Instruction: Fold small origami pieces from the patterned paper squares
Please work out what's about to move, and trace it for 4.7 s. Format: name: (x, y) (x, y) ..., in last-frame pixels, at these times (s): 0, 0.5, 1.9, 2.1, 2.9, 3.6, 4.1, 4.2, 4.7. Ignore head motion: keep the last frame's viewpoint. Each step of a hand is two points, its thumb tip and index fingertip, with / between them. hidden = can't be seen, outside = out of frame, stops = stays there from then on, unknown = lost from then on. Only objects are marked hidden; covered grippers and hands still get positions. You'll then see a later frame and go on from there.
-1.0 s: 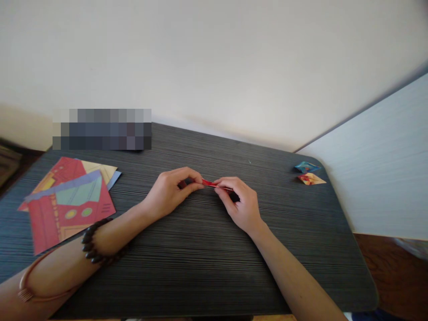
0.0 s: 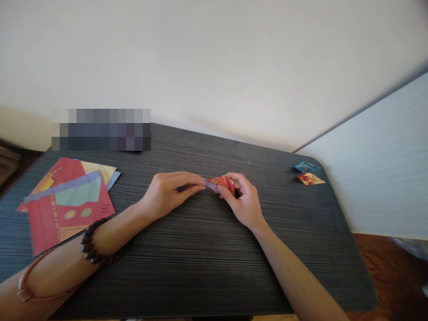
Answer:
red and blue patterned folded origami paper: (220, 185) (219, 186) (220, 187) (218, 185) (211, 174) stops
left hand: (201, 188)/(204, 186) (203, 178)/(203, 181) (204, 188)/(206, 191) (205, 186)/(206, 191) (200, 177)/(202, 190) stops
right hand: (219, 189)/(222, 179) (218, 190)/(220, 181) (217, 192)/(220, 181) (217, 191)/(219, 178) (227, 181)/(221, 187) (229, 182)/(227, 183) (233, 177)/(226, 183) (232, 178)/(226, 184) (228, 179)/(225, 181)

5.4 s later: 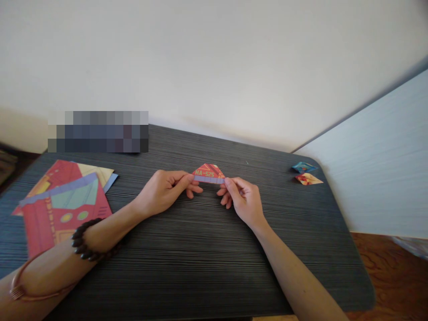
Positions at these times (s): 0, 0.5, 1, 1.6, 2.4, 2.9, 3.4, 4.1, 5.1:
red and blue patterned folded origami paper: (209, 174) (208, 176) (203, 187) (202, 192) (208, 190) (208, 195) (202, 194) (203, 201) (204, 197)
left hand: (195, 177)/(192, 195) (190, 189)/(201, 161) (199, 186)/(202, 173) (203, 190)/(206, 180) (203, 191)/(208, 181) (200, 194)/(203, 183) (197, 189)/(199, 179) (198, 195)/(188, 203) (201, 192)/(204, 183)
right hand: (226, 181)/(220, 188) (227, 179)/(220, 189) (214, 194)/(211, 195) (205, 203)/(208, 197) (211, 194)/(216, 201) (210, 194)/(216, 208) (208, 196)/(214, 207) (207, 195)/(213, 206) (215, 194)/(208, 187)

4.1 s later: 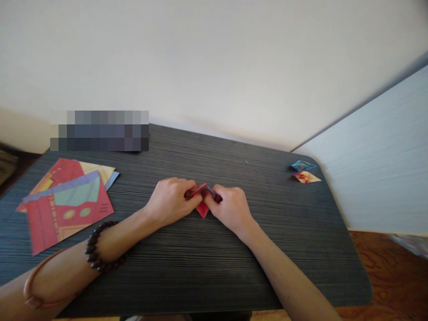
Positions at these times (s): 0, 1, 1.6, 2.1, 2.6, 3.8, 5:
red and blue patterned folded origami paper: (203, 199) (204, 194) (202, 184) stops
left hand: (198, 192)/(188, 200) (201, 190)/(204, 181) (200, 181)/(206, 174) (200, 180)/(206, 175) (202, 184)/(206, 177) (204, 193)/(207, 181) (205, 195)/(207, 188)
right hand: (207, 193)/(213, 204) (214, 192)/(207, 184) (216, 189)/(207, 178) (217, 191)/(204, 180) (215, 189)/(209, 174) (213, 186)/(210, 180) (211, 190)/(209, 189)

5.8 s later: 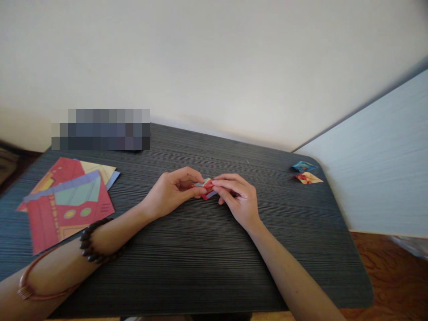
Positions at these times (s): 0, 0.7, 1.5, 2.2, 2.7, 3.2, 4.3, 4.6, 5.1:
right hand: (218, 189)/(212, 185) (216, 188)/(214, 187) (216, 188)/(218, 187) (214, 189)/(211, 189) (214, 189)/(210, 189) (214, 189)/(212, 188) (214, 187)/(219, 178) (214, 187)/(217, 182) (214, 186)/(213, 185)

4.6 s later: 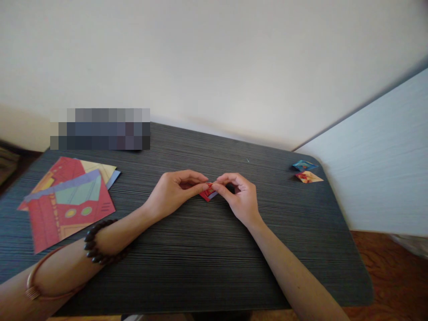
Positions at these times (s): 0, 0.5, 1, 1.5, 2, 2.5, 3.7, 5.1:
right hand: (214, 186)/(218, 181) (214, 184)/(213, 184) (219, 180)/(217, 182) (216, 182)/(215, 180) (214, 186)/(212, 190) (219, 182)/(215, 187) (217, 191)/(212, 182) (216, 184)/(216, 186)

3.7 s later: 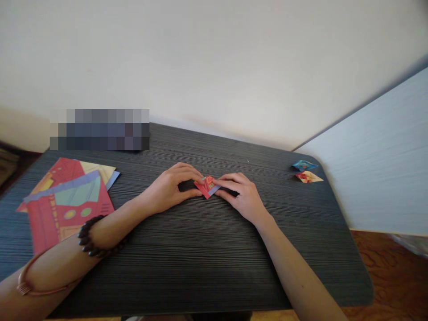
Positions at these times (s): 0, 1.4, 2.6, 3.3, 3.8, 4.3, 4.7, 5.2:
left hand: (202, 192)/(206, 184) (201, 190)/(205, 188) (201, 185)/(195, 183) (203, 185)/(206, 181) stops

